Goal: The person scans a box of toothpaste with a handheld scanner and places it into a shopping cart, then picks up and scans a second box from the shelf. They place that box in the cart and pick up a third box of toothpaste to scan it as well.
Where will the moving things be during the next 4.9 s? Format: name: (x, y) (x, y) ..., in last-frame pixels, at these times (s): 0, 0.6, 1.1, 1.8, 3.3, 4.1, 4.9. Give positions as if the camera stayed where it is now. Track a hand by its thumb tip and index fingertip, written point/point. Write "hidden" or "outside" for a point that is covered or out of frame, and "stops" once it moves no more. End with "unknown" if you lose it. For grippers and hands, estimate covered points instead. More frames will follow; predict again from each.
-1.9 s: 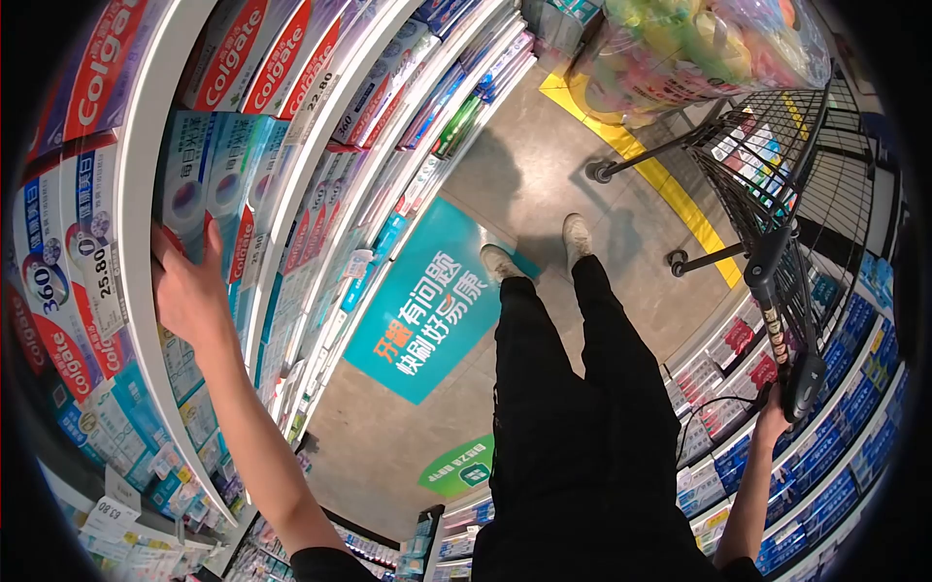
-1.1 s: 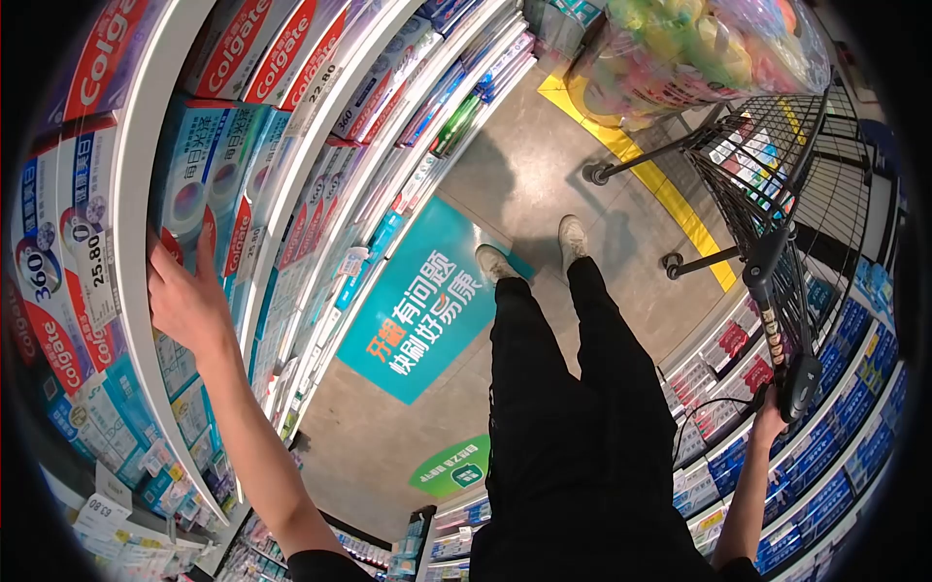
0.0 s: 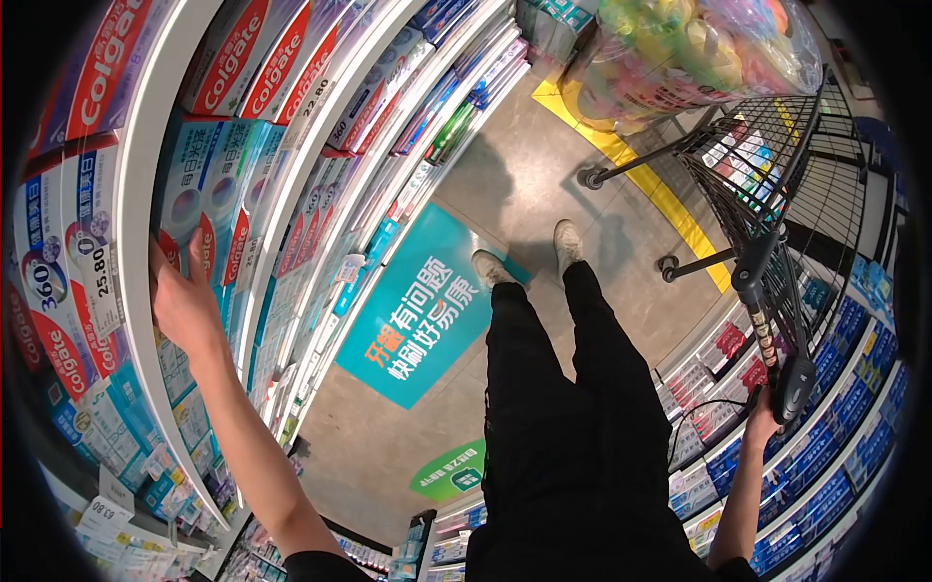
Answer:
teal and orange toothpaste box: hidden hidden hidden hidden hidden (763, 337) (726, 526)
black handheld barcode scanner: (792, 388) (791, 386) (782, 372) (743, 409) (674, 521) (679, 526) (703, 558)
black wire shopping cart: (766, 185) (766, 185) (766, 185) (762, 203) (688, 282) (697, 274) (722, 265)
light blue and red Colgate toothpaste box: (184, 196) (182, 200) (175, 230) (175, 230) hidden hidden hidden
left hand: (195, 234)/(148, 228) (198, 248)/(149, 250) outside unknown
right hand: (766, 389)/(776, 377) (767, 387)/(771, 381) (756, 384)/(764, 382) (725, 426)/(739, 417) (660, 535)/(671, 519) (678, 536)/(676, 509) (681, 572)/(698, 559)

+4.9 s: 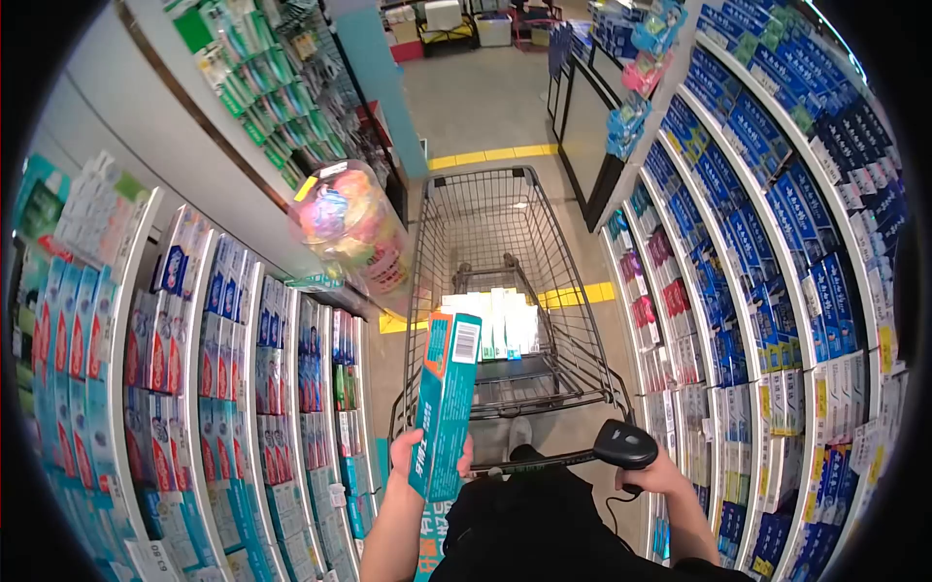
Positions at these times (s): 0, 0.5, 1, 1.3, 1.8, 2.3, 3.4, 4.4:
teal and orange toothpaste box: (444, 403) (388, 490) (355, 581) outside (300, 568) (361, 578) outside outside
black handheld barcode scanner: (625, 445) (579, 468) (490, 462) (458, 480) (470, 472) (520, 449) (537, 469) (570, 517)
black wire shopping cart: (495, 306) (494, 307) (487, 301) (487, 301) (487, 301) (495, 310) (503, 313) (531, 345)
left hand: (410, 429)/(462, 422) (390, 509)/(424, 475) (389, 564)/(425, 523) (333, 564)/(382, 533) (358, 541)/(359, 531) (378, 569)/(373, 566) outside outside
right hand: (623, 477)/(614, 451) (560, 497)/(558, 473) (475, 492)/(473, 459) (446, 513)/(450, 480) (461, 492)/(463, 474) (525, 472)/(520, 461) (553, 486)/(550, 475) (581, 533)/(579, 520)

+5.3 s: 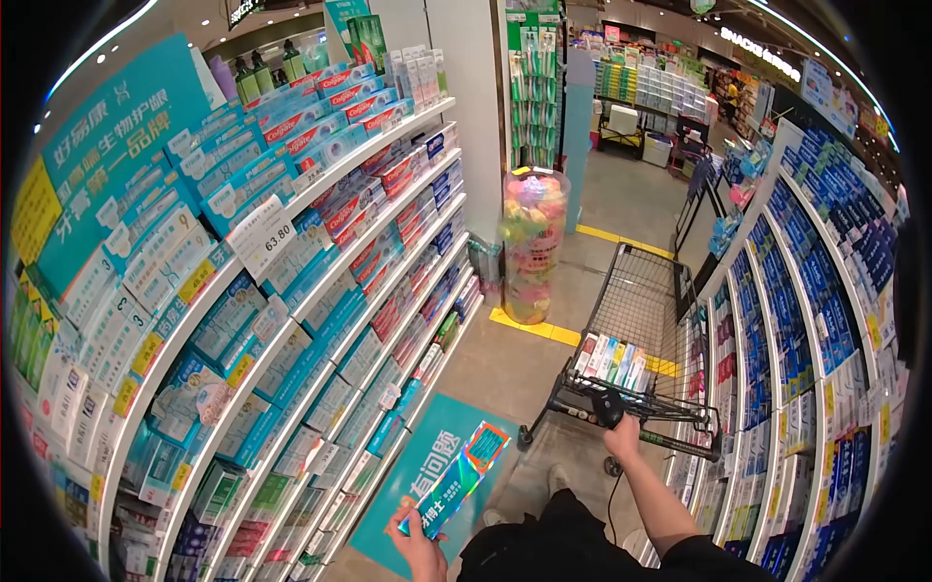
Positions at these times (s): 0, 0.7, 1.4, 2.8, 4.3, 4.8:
teal and orange toothpaste box: (456, 482) (427, 456) (440, 488) (497, 536) (343, 580) outside
black handheld barcode scanner: (607, 409) (603, 409) (595, 400) (601, 421) (525, 478) (499, 499)
black wire shopping cart: (635, 342) (631, 348) (631, 342) (641, 347) (597, 418) (584, 442)
left hand: (406, 513)/(406, 512) (369, 497)/(380, 493) (386, 515)/(394, 515) (445, 575)/(457, 572) outside outside
right hand: (609, 428)/(611, 415) (606, 431)/(607, 420) (601, 422)/(603, 412) (611, 438)/(611, 421) (532, 500)/(536, 483) (508, 518)/(511, 504)

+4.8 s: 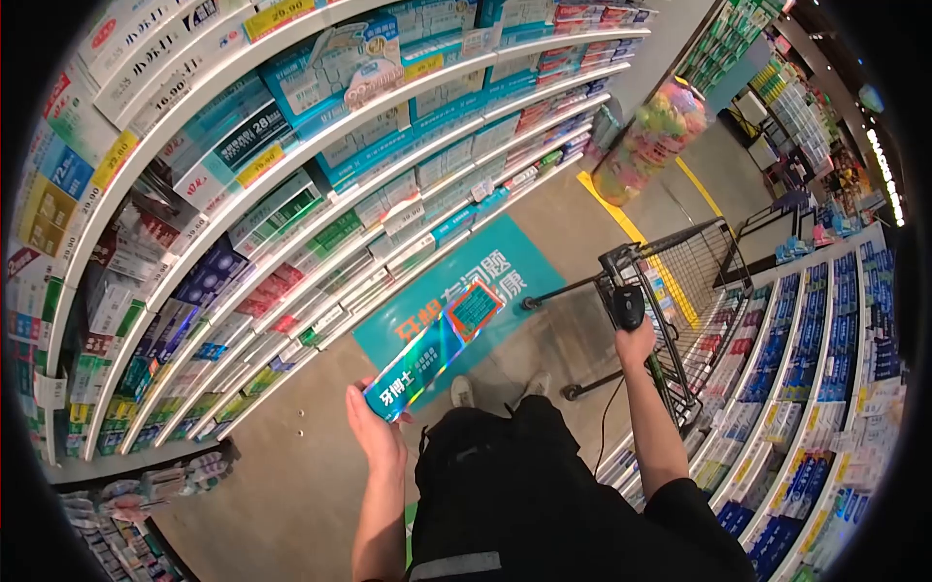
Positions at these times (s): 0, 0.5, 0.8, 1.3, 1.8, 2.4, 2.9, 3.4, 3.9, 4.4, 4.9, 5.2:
teal and orange toothpaste box: (434, 351) (460, 363) (487, 402) (420, 492) (336, 492) (254, 482) (226, 472) (213, 474) (238, 514) (246, 564) (226, 561) (205, 543)
black handheld barcode scanner: (628, 307) (608, 334) (596, 360) (561, 417) (523, 438) (465, 425) (424, 427) (411, 447) (397, 504) (368, 549) (362, 555) (308, 581)
black wire shopping cart: (673, 306) (662, 321) (658, 342) (644, 399) (594, 431) (527, 444) (484, 455) (460, 464) (439, 498) (408, 549) (388, 554) outside
left hand: (347, 389)/(370, 382) (369, 386)/(393, 381) (399, 414)/(418, 414) (334, 516)/(353, 506) (261, 506)/(278, 498) (211, 488)/(223, 485) (193, 483)/(203, 481) (179, 484)/(190, 479) (214, 513)/(211, 505) (225, 565)/(219, 558) (205, 560)/(203, 554) (182, 544)/(179, 536)
right hand: (628, 329)/(636, 317) (606, 358)/(617, 339) (594, 387)/(606, 366) (564, 438)/(575, 418) (525, 460)/(536, 443) (466, 451)/(476, 435) (429, 454)/(436, 438) (414, 472)/(422, 454) (402, 520)/(406, 507) (377, 558)/(376, 550) (363, 567)/(370, 559) outside

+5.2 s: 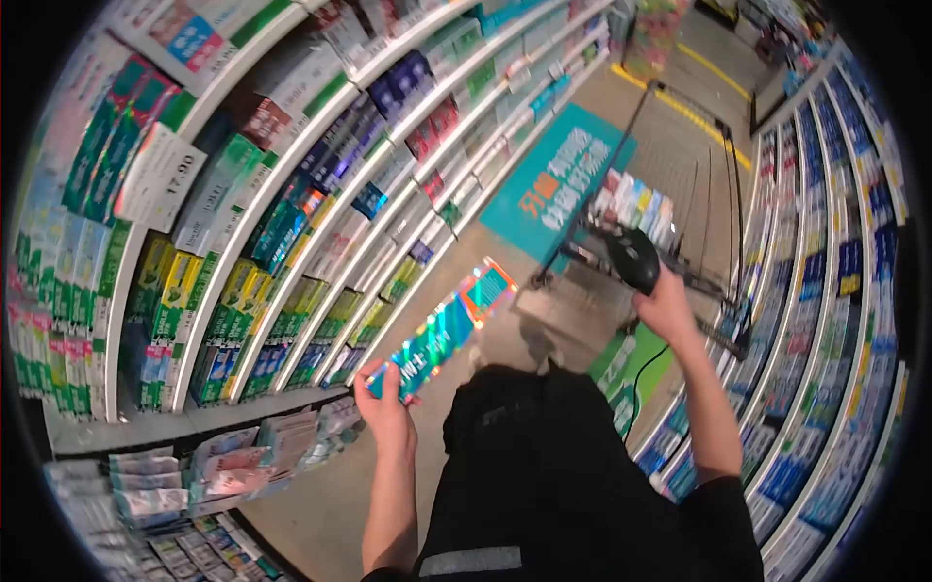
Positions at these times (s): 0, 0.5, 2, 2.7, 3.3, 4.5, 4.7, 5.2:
teal and orange toothpaste box: (441, 335) (395, 352) (395, 342) (335, 324) (305, 300) (280, 235) (281, 235) (284, 228)
black handheld barcode scanner: (633, 259) (424, 522) (624, 274) (623, 271) (619, 271) (623, 276) stops
black wire shopping cart: (663, 204) (624, 244) (632, 173) (623, 182) (601, 179) (604, 171) (604, 168) (598, 164)
left hand: (389, 365)/(379, 363) (344, 391)/(341, 387) (354, 373)/(347, 375) (301, 364)/(297, 365) (270, 334)/(269, 337) (254, 260)/(242, 267) (259, 258)/(245, 267) (265, 249)/(246, 261)
right hand: (642, 291)/(640, 257) (405, 546)/(389, 529) (626, 300)/(626, 284) (623, 294)/(626, 277) stops

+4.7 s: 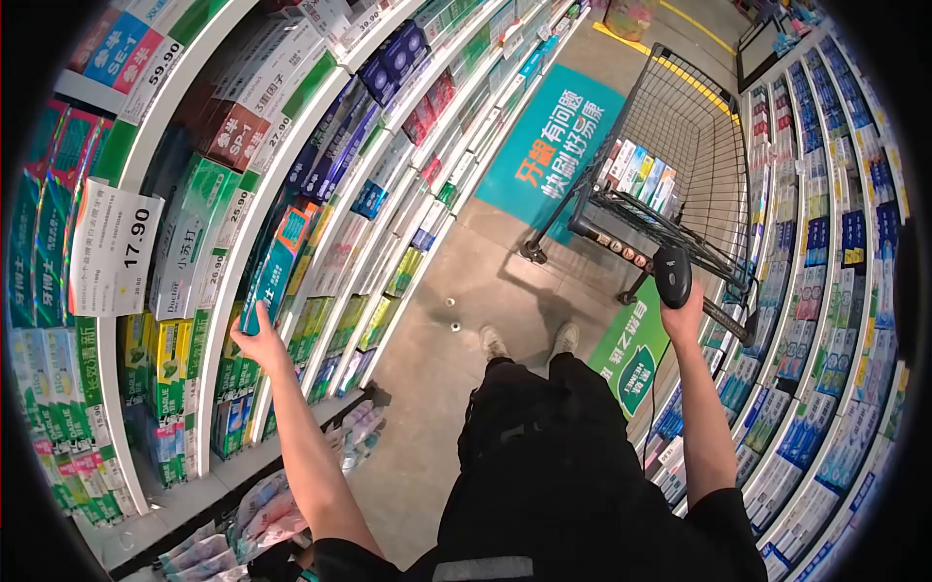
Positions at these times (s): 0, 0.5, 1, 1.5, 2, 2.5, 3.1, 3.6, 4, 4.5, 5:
teal and orange toothpaste box: (278, 268) (279, 258) (281, 254) (283, 252) (286, 251) (285, 252) (282, 252) (287, 242) stops
left hand: (258, 302)/(243, 314) (263, 289)/(243, 305) (267, 287)/(244, 307) (269, 286)/(246, 309) (280, 283)/(250, 299) (283, 285)/(251, 299) (297, 293)/(256, 299) (284, 274)/(264, 252) (276, 273)/(261, 251) (286, 265)/(256, 250) (279, 268)/(254, 253)

